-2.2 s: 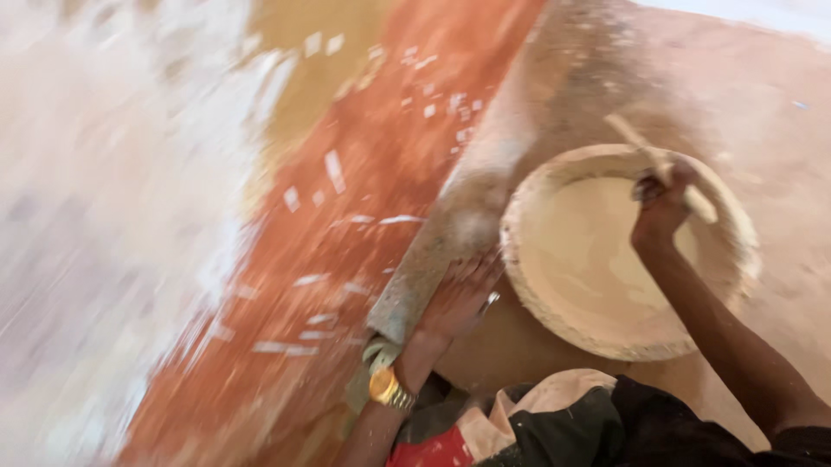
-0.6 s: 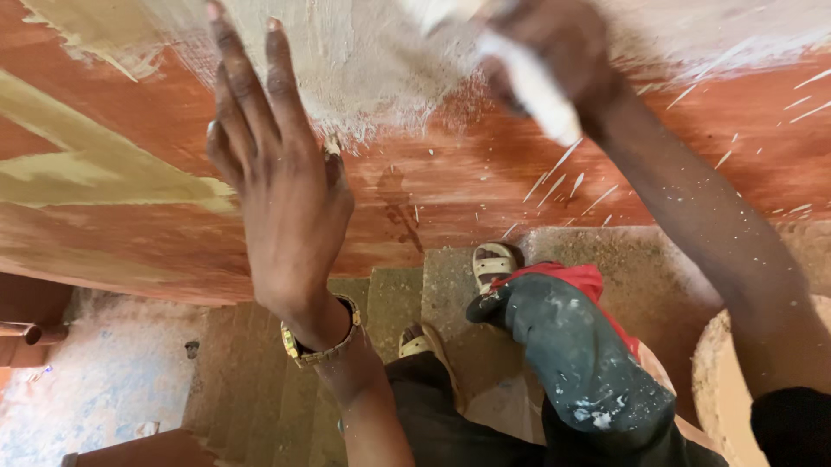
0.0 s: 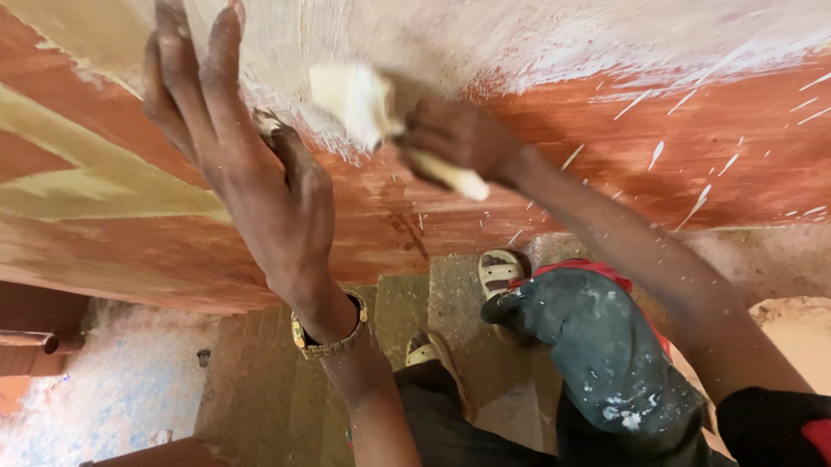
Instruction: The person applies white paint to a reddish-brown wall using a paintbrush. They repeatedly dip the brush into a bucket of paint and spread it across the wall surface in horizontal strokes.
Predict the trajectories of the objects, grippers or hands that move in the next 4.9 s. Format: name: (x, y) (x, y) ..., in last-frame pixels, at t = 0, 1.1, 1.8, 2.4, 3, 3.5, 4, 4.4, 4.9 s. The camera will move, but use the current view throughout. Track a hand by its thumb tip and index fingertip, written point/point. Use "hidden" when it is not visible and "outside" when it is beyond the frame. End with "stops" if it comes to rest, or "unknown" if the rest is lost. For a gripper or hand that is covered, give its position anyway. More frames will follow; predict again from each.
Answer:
white-handled paintbrush: (390, 127) (520, 26) outside outside (376, 98) (375, 66) outside (447, 110) (513, 33)
left hand: (264, 145)/(239, 39) (283, 147)/(250, 62) (313, 150)/(284, 52) (316, 154)/(277, 60) (310, 140)/(247, 55) (307, 142)/(225, 42) (317, 143)/(242, 44) (324, 140)/(257, 41) (333, 142)/(288, 34)
right hand: (417, 124)/(419, 100) (434, 28)/(426, 18) (497, 33)/(511, 15) (467, 51)/(486, 28) (380, 111)/(387, 95) (395, 107)/(402, 88) outside (467, 112)/(465, 97) (527, 43)/(527, 31)

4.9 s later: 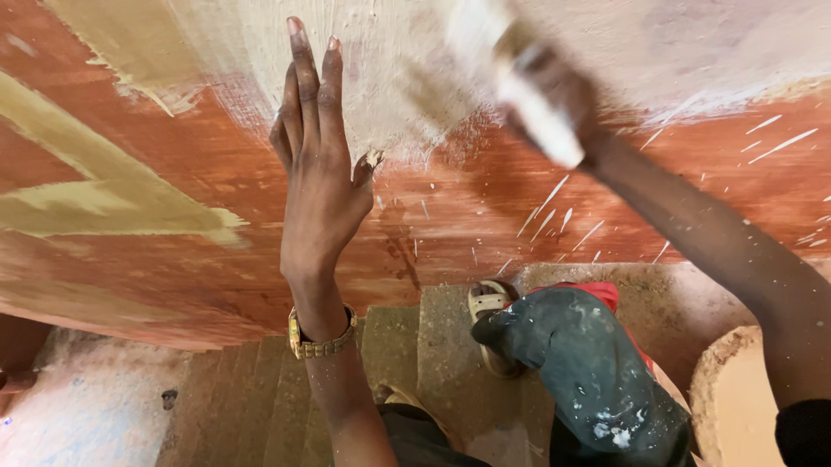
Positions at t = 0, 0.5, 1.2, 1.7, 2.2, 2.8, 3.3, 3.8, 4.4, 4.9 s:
white-handled paintbrush: (509, 75) (647, 22) (565, 42) (457, 130) (617, 32) (475, 37) (355, 122) (451, 83) (585, 28) (515, 116)
left hand: (351, 154)/(331, 57) (371, 153)/(343, 65) (390, 158)/(360, 62) (350, 153)/(329, 59) (333, 157)/(305, 64) (309, 164)/(278, 69) (313, 120)/(243, 67) (341, 139)/(280, 54) (408, 138)/(354, 41) (434, 136)/(374, 22)
right hand: (521, 85)/(521, 75) (580, 37)/(579, 18) (565, 62)/(578, 36) (471, 160)/(476, 134) (502, 18)/(497, 17) (464, 66)/(465, 46) (378, 142)/(375, 122) (485, 38)/(493, 12) (567, 67)/(573, 36) (528, 145)/(531, 117)

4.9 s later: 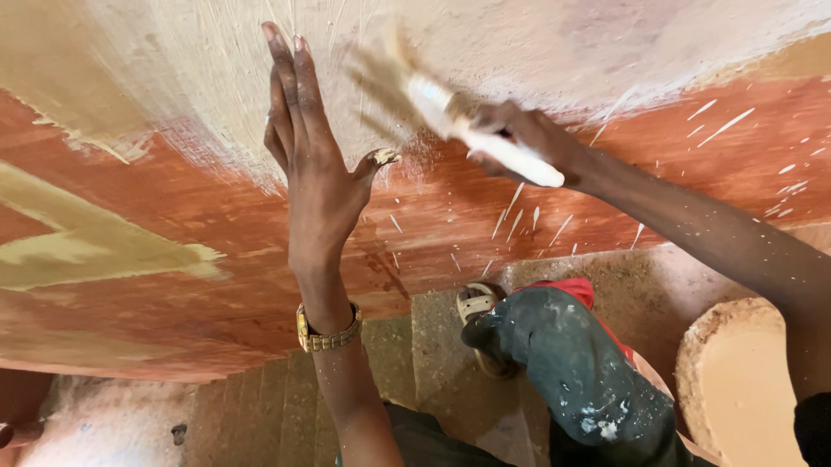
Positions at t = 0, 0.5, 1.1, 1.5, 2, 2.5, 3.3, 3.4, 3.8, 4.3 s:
white-handled paintbrush: (461, 123) (678, 49) (432, 185) (499, 74) (385, 179) (357, 217) (385, 154) (373, 133) (352, 139) (346, 181)
left hand: (384, 152)/(299, 57) (385, 159)/(310, 61) (358, 188)/(289, 88) (355, 206)/(291, 105) (323, 226)/(258, 129) (314, 231)/(262, 136) (329, 233)/(258, 140) (325, 232)/(246, 139) (321, 232)/(244, 136) (326, 230)/(252, 140)
right hand: (478, 149)/(477, 123) outside (445, 198)/(445, 190) (477, 105)/(465, 110) (396, 203)/(397, 187) (368, 237)/(365, 215) (406, 176)/(407, 153) (389, 164)/(396, 141) (368, 175)/(363, 154) (365, 211)/(358, 192)

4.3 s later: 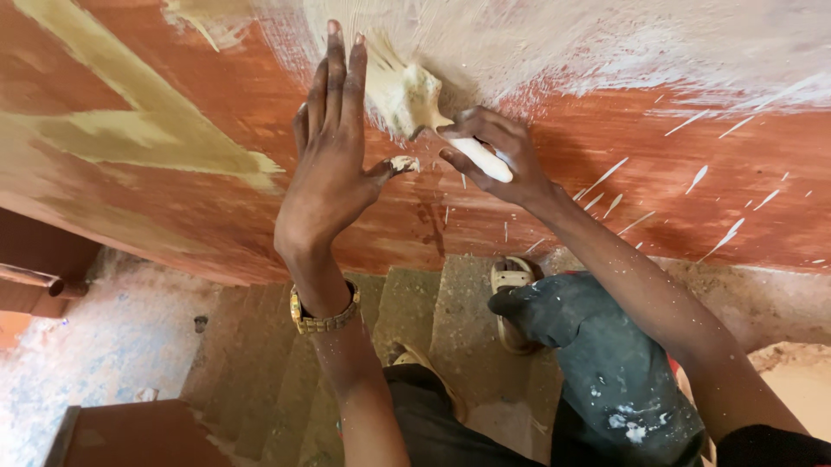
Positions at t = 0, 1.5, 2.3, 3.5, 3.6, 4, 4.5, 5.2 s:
white-handled paintbrush: (435, 119) (447, 112) (445, 77) (486, 80) (540, 38) (520, 48) (508, 44) (582, 54)
left hand: (404, 169)/(357, 45) (405, 176)/(350, 39) (408, 176)/(351, 38) (397, 181)/(380, 75) (401, 186)/(385, 77) (404, 174)/(368, 50) (409, 173)/(347, 38) (412, 147)/(339, 19)
right hand: (446, 158)/(445, 134) (446, 150)/(441, 128) (441, 130)/(446, 101) (480, 131)/(492, 106) (512, 103)/(530, 76) (497, 105)/(516, 75) (490, 80)/(498, 61) (527, 58)/(544, 36)

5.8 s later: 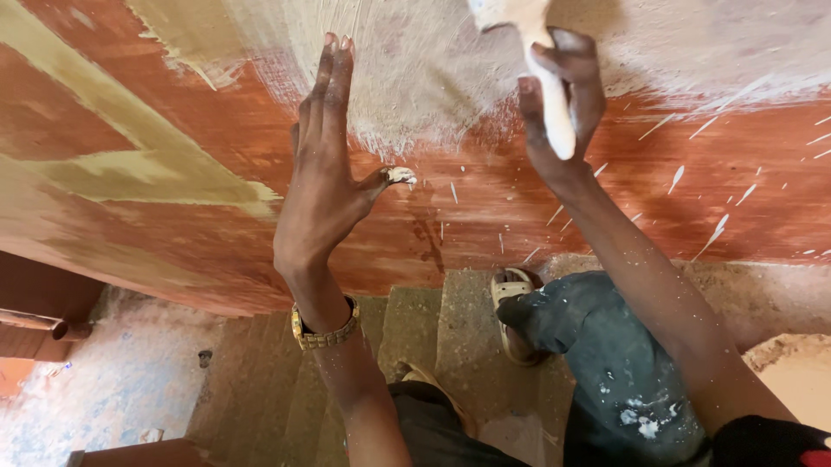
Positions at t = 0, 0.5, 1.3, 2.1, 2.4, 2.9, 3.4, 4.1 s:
white-handled paintbrush: (539, 49) (553, 57) (431, 130) (576, 62) (445, 83) (459, 56) (463, 67) (422, 114)
left hand: (399, 173)/(348, 53) (404, 174)/(350, 51) (398, 172)/(346, 49) (375, 156)/(312, 60) (334, 157)/(306, 65) (337, 152)/(294, 57) (345, 146)/(298, 67) (372, 167)/(308, 66)
right hand: (512, 84)/(520, 65) (527, 97)/(544, 72) (450, 164)/(444, 146) (544, 66)/(558, 46) (453, 116)/(448, 99) (445, 104)/(449, 77) (447, 91)/(452, 73) (435, 146)/(430, 125)

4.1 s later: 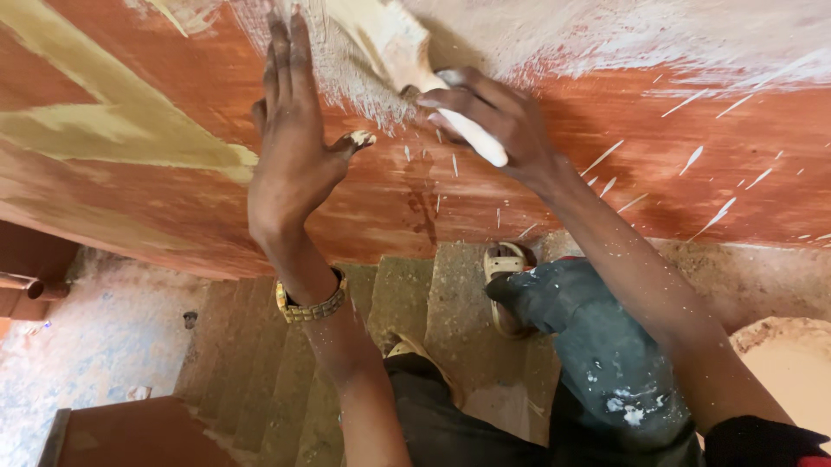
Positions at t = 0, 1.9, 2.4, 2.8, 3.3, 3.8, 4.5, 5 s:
white-handled paintbrush: (422, 80) hidden hidden hidden (566, 50) (598, 34) (538, 38) (604, 29)

